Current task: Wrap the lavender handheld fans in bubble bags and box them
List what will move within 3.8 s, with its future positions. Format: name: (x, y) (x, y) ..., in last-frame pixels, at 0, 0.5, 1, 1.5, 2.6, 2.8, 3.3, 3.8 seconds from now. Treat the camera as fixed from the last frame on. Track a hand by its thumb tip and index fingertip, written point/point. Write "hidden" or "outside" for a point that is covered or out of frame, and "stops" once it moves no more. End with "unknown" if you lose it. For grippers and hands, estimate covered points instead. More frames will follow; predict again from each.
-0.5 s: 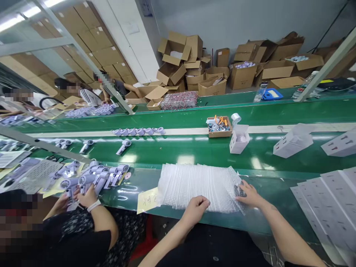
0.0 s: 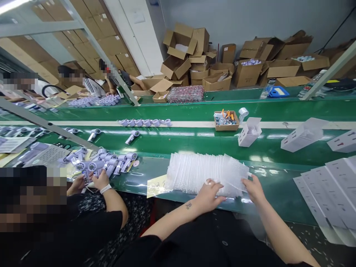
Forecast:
clear bubble bag: (233, 177) (245, 185) (231, 156) (207, 178) (217, 182) (225, 194) (226, 208) (230, 210)
left hand: (224, 195)/(224, 188) (233, 188)/(227, 190) (226, 178)/(228, 175) (199, 178)/(201, 178) (214, 188)/(216, 191) (222, 193)/(221, 188) (227, 197)/(225, 193) (225, 200)/(227, 202)

